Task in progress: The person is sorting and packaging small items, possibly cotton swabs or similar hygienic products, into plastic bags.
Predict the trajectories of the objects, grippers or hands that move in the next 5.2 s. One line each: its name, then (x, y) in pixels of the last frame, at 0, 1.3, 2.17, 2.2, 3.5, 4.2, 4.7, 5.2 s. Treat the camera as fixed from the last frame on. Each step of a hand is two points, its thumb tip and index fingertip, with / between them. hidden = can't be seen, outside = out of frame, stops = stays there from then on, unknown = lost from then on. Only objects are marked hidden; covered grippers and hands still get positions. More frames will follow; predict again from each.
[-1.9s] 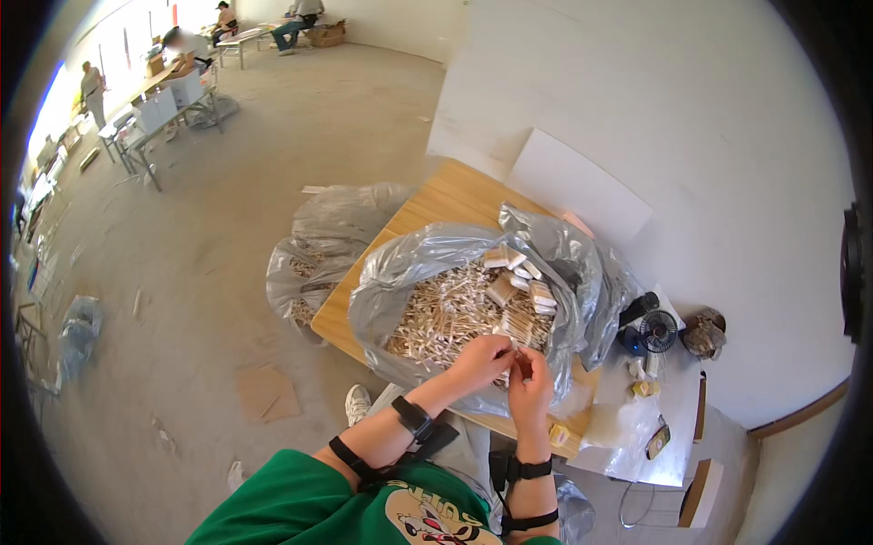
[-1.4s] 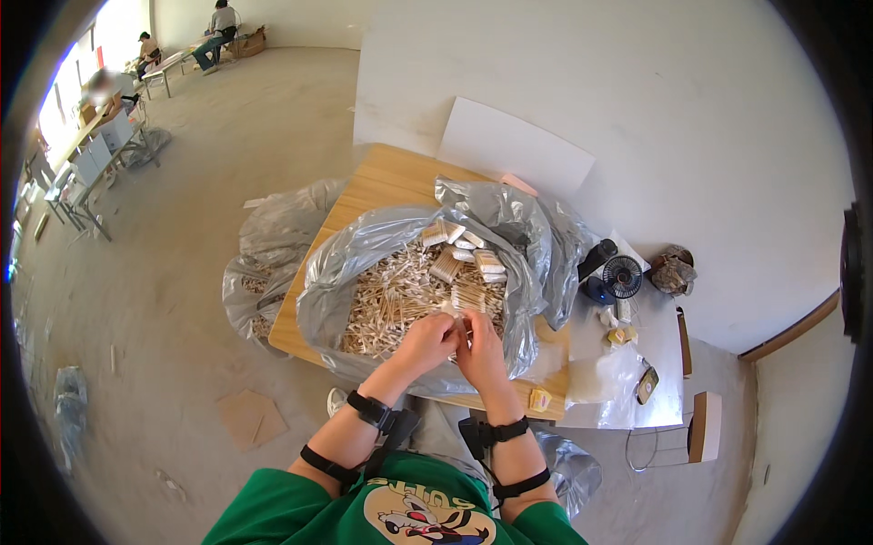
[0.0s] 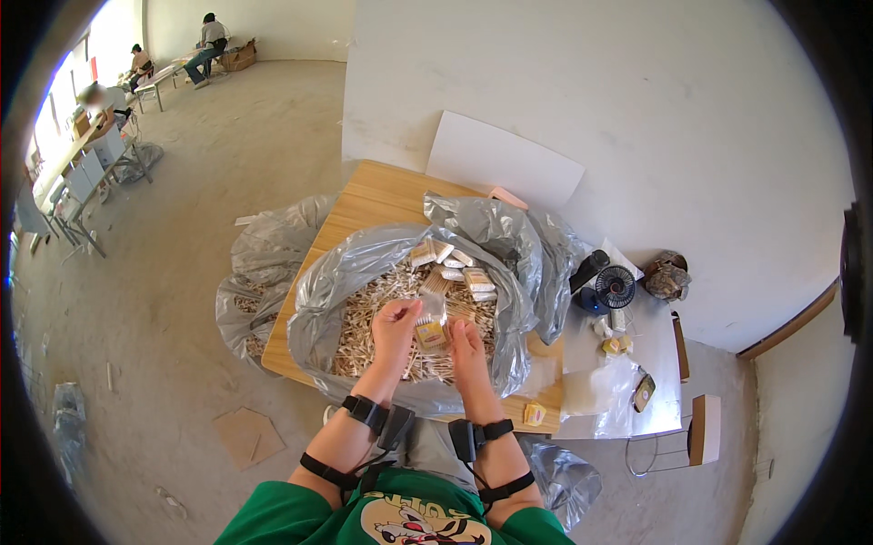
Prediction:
clear plastic cotton swab packet: (431, 322) (425, 329) (451, 357) (454, 359) hidden hidden hidden hidden
clear plastic cotton swab packet: (436, 281) (436, 281) (436, 281) (436, 281) (436, 281) (457, 285) (444, 324) (442, 353)
yellow paper label: (430, 332) (433, 342) (530, 410) stops
left hand: (422, 307)/(421, 306) (419, 308)/(415, 308) (437, 329)/(436, 342) (441, 333)/(440, 345) (405, 316)/(406, 298) (417, 321)/(410, 298) (436, 323)/(431, 326) (439, 338)/(439, 343)
right hand: (459, 324)/(448, 327) (453, 328)/(437, 327) (530, 411)/(539, 405) (531, 410)/(542, 404) (463, 315)/(463, 308) (456, 290)/(464, 289) (457, 330)/(461, 316) (446, 352)/(450, 342)

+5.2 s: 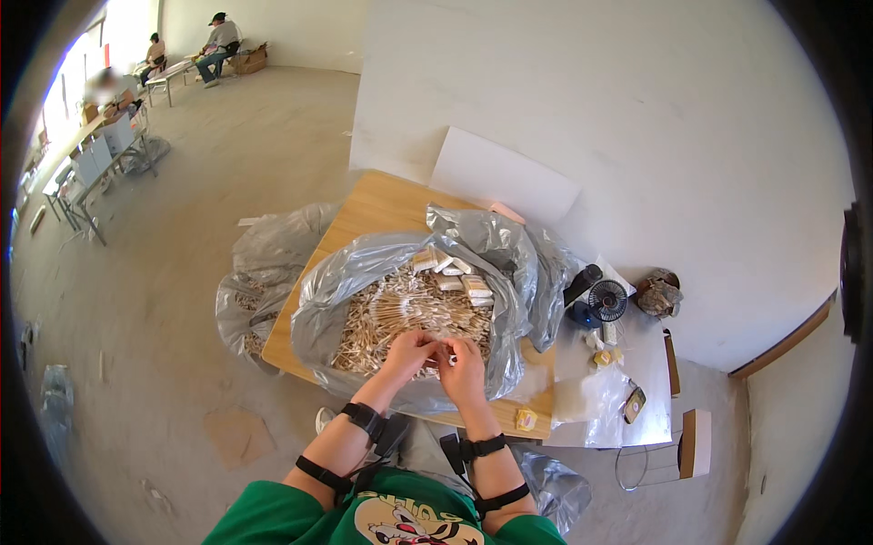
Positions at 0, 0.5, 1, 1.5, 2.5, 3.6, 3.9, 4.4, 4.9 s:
clear plastic cotton swab packet: (439, 353) (446, 345) (445, 343) (448, 329) (441, 325) (428, 318) (407, 315) (478, 365) (541, 385)
yellow paper label: hidden hidden hidden (450, 333) (443, 331) (430, 334) (494, 367) (516, 417) (510, 419)
left hand: (437, 338)/(437, 344) (445, 348)/(438, 350) (440, 346)/(435, 345) (432, 324)/(428, 326) (426, 312)/(420, 322) (419, 303)/(416, 300) (383, 295)/(382, 300) (455, 340)/(454, 346) (464, 341)/(462, 342)
right hand: (443, 352)/(448, 342) (448, 355)/(449, 344) (455, 342)/(454, 334) (464, 338)/(465, 327) (465, 328)/(459, 331) (452, 322)/(442, 318) (505, 370)/(505, 363) (526, 416)/(536, 413) (532, 401)/(542, 397)

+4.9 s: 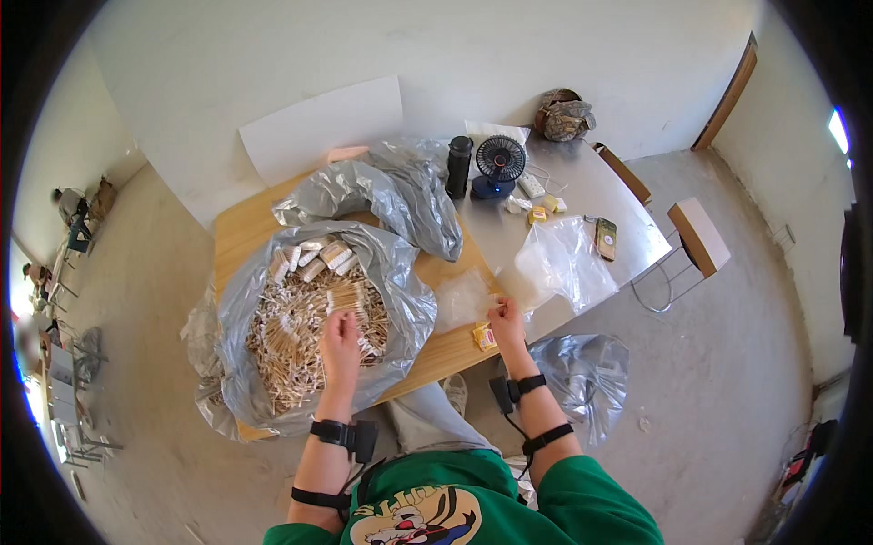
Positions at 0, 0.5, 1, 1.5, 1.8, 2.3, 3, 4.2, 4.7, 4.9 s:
clear plastic cotton swab packet: (345, 264) (345, 264) (320, 270) (325, 312) (318, 333) (312, 351) (321, 341) (322, 345) (321, 345) (311, 342)
left hand: (355, 317)/(357, 317) (334, 280)/(333, 262) (324, 281)/(324, 263) (323, 322)/(317, 308) (315, 330)/(320, 338) (318, 343)/(320, 350) (339, 350)/(332, 353) (316, 331)/(318, 332) (305, 329)/(308, 331) (290, 331)/(293, 335)
right hand: (485, 310)/(493, 299) (481, 312)/(488, 301) (495, 335)/(496, 330) (355, 312)/(357, 307) (338, 334)/(329, 330) (327, 359)/(319, 347) (347, 331)/(337, 320) (331, 311)/(331, 318) (333, 306)/(330, 315) (338, 315)/(334, 325)

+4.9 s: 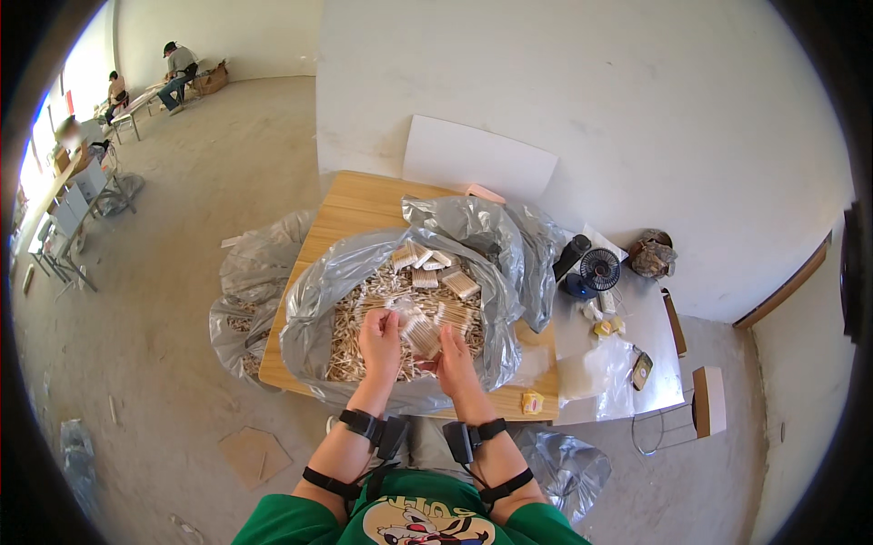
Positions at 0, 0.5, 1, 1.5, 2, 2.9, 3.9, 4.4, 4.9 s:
clear plastic cotton swab packet: (421, 335) (428, 344) (402, 331) (406, 331) (403, 340) (490, 381) (534, 364) stops
yellow paper label: hidden hidden (379, 333) (432, 337) (516, 370) (535, 403) stops
left hand: (398, 315)/(397, 319) (411, 326)/(406, 336) (372, 309)/(366, 317) (384, 305)/(379, 314) (378, 313)/(377, 323) (483, 354)/(479, 361) (408, 319)/(404, 296) (406, 319)/(406, 300) (399, 317)/(401, 297)
right hand: (450, 326)/(437, 331) (448, 328)/(447, 333) (451, 314)/(462, 312) (440, 342)/(440, 333) (529, 376)/(525, 371) (505, 396)/(511, 382) (458, 334)/(466, 316) (422, 327)/(425, 306) (418, 324)/(425, 301)

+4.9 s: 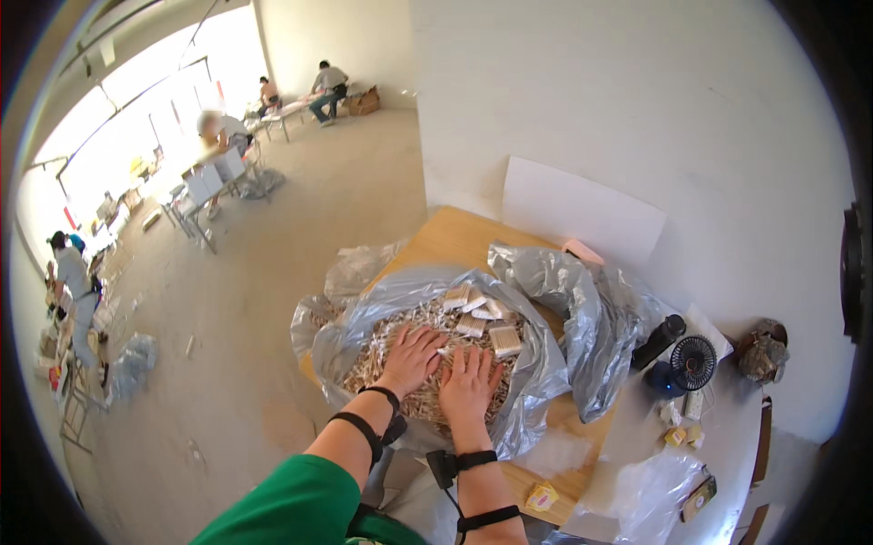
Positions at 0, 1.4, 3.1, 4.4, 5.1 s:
right hand: (450, 369)/(464, 348) (458, 362)/(479, 344) (450, 356)/(472, 339) (482, 371)/(491, 353) (503, 348)/(508, 337)

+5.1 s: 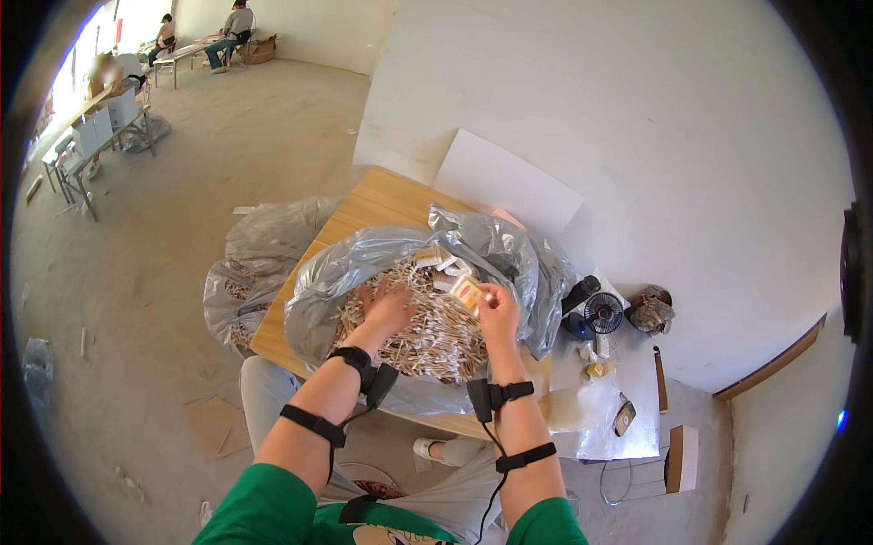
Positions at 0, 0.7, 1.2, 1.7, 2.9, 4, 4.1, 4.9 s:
clear plastic cotton swab packet: (469, 294) (425, 350) (438, 359) (444, 357) (441, 351) (440, 349) (441, 349) (424, 338)
left hand: (416, 310)/(408, 295) (424, 339)/(419, 345) (438, 357)/(430, 357) (438, 359)/(429, 359) (437, 335)/(438, 332) (422, 322)/(413, 338) (422, 322)/(413, 338) (395, 313)/(385, 323)
right hand: (482, 302)/(484, 293) (429, 354)/(433, 343) (442, 362)/(445, 351) (451, 356)/(454, 348) (457, 336)/(457, 334) (466, 341)/(459, 348) (466, 342)/(459, 349) (464, 325)/(462, 340)

